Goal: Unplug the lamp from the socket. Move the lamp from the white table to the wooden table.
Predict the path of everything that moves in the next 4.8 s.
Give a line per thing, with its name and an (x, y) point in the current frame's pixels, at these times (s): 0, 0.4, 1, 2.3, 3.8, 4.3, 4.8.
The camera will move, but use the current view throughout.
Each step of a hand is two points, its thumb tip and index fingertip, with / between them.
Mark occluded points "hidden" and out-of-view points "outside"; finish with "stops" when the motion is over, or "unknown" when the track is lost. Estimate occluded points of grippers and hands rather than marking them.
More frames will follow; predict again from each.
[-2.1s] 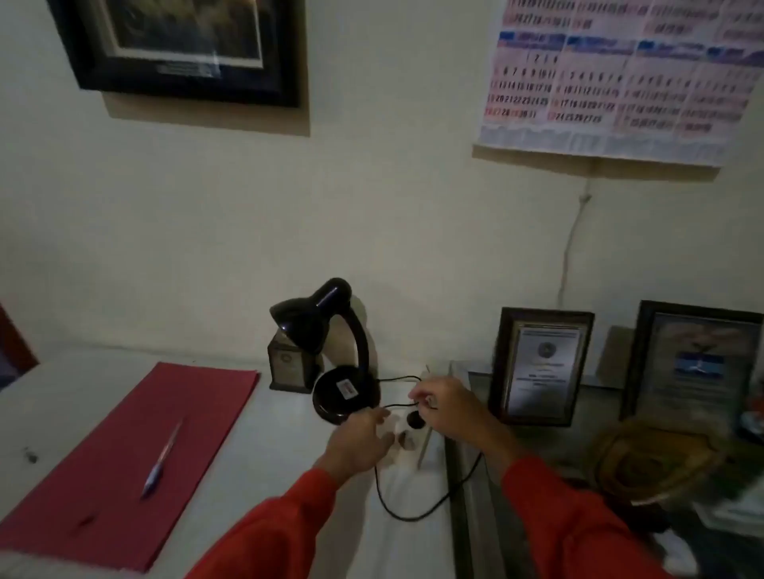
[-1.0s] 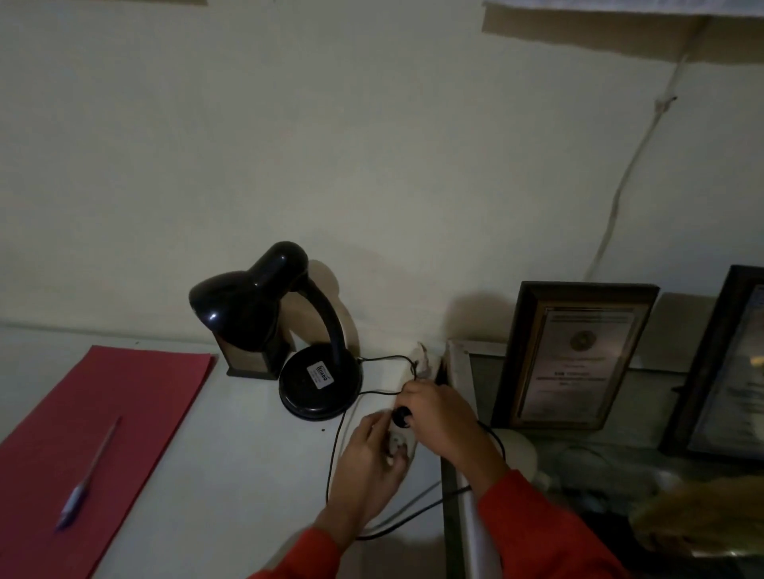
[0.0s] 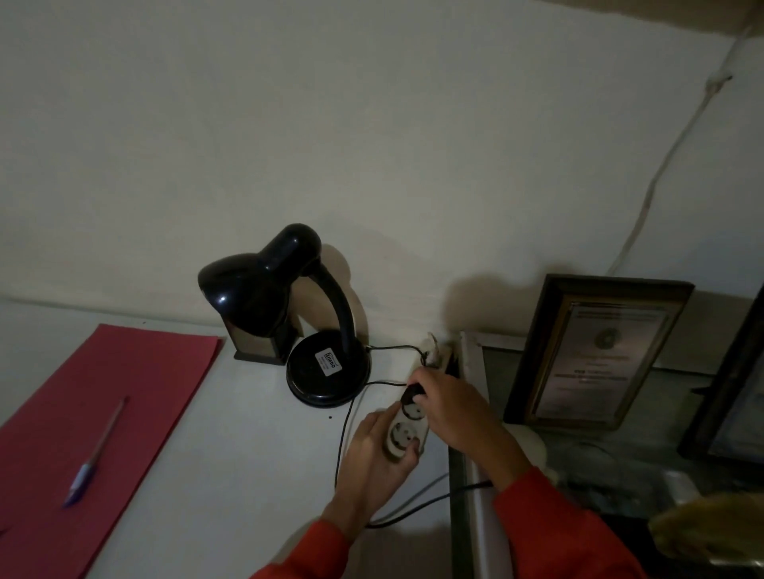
black desk lamp: (335, 298) (335, 298) (334, 300) (309, 328) (186, 396) (106, 523) outside
black lamp plug with cord: (413, 394) (409, 364) (399, 376) (387, 360) (359, 381) (377, 437) outside
left hand: (416, 441)/(402, 399) (362, 400)/(368, 387) (350, 383)/(328, 355) (321, 356)/(339, 382) (216, 413)/(219, 453) (142, 473)/(169, 553) outside
right hand: (412, 391)/(412, 388) (416, 367)/(413, 352) (405, 379)/(403, 362) (397, 364)/(395, 359) (372, 386)/(362, 380) (387, 450)/(374, 434) outside

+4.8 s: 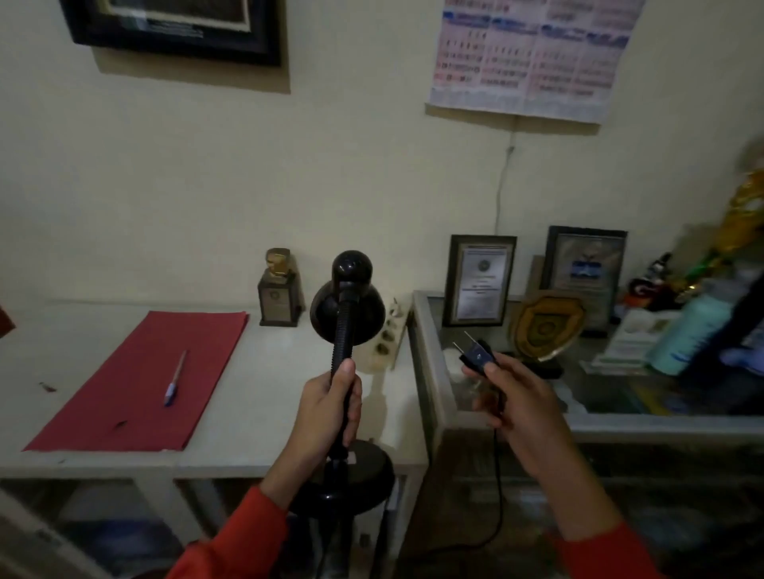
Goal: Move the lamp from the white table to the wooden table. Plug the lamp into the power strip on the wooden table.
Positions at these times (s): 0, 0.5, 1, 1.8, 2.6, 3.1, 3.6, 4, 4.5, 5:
black desk lamp: (341, 364) (536, 423) outside hidden hidden hidden hidden hidden hidden hidden
black lamp plug with cord: (477, 357) outside hidden hidden hidden hidden hidden hidden hidden hidden
left hand: (353, 361)/(356, 403) (574, 446)/(565, 490) outside unknown
right hand: (483, 367)/(475, 352) outside unknown

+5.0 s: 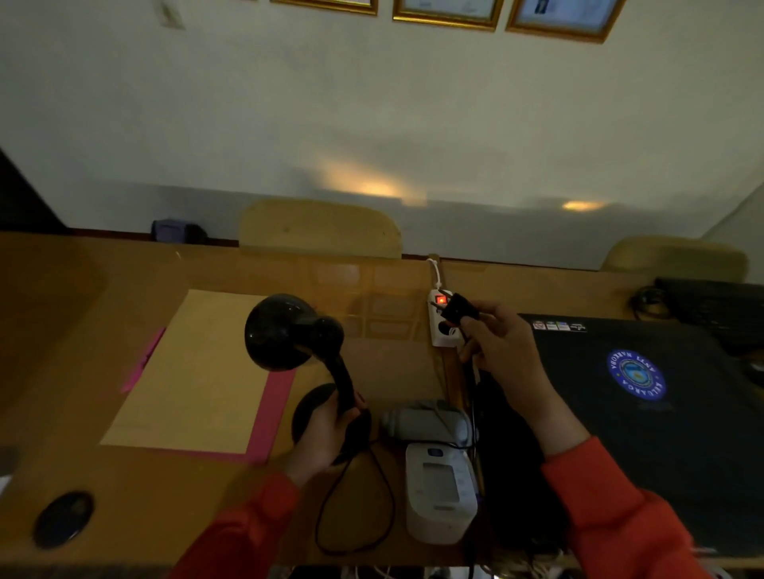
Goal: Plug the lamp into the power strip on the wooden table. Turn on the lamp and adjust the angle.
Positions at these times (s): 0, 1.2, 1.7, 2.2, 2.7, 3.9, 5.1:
black desk lamp: (338, 372) (311, 371) (311, 371) (311, 371) (311, 371) (336, 366) (322, 392)
black lamp plug with cord: (457, 309) (493, 285) (452, 302) (444, 312) stops
left hand: (353, 410)/(362, 413) (408, 366)/(410, 351) (411, 371)/(405, 356) (414, 378)/(407, 357) (412, 370)/(405, 345) (324, 453)/(333, 429) (304, 494)/(312, 445)
right hand: (465, 318)/(462, 304) (498, 292)/(489, 276) (458, 299)/(449, 301) (445, 312)/(441, 304) (450, 311)/(444, 306) (380, 457)/(375, 449) (365, 527)/(362, 508)

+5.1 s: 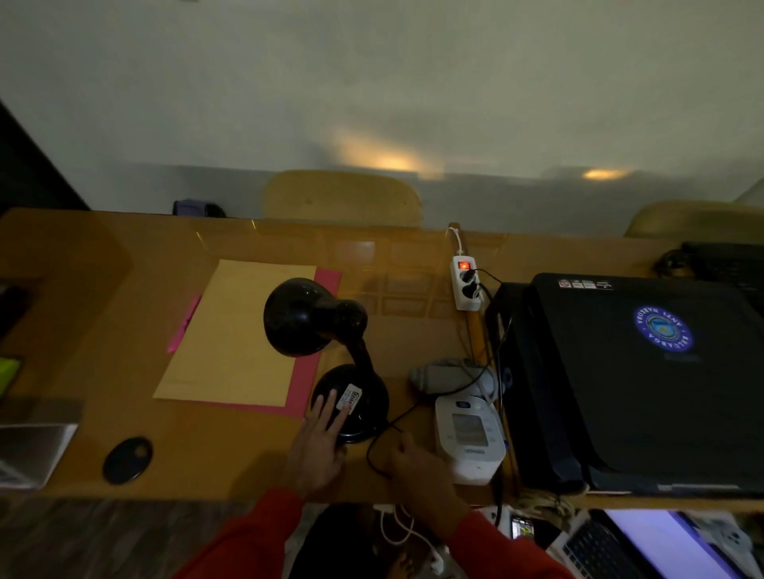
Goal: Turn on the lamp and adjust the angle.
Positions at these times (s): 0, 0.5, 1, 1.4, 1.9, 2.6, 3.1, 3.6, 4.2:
black desk lamp: (355, 349) (348, 367) (385, 387) (394, 390) (382, 388) (376, 388) (389, 385) stops
left hand: (340, 442)/(346, 399) (325, 460)/(338, 415) (354, 491)/(367, 433) (363, 474)/(371, 422) (357, 481)/(368, 424) (372, 490)/(363, 420) (385, 482)/(362, 417) (390, 483)/(365, 418) (375, 476)/(365, 421)
right hand: (400, 469)/(396, 453) (352, 442)/(360, 401) (392, 431)/(394, 402) (387, 425)/(405, 388) (371, 379)/(385, 337) (368, 381)/(382, 341) (392, 411)/(394, 380) (402, 446)/(399, 422) (400, 434)/(396, 426)

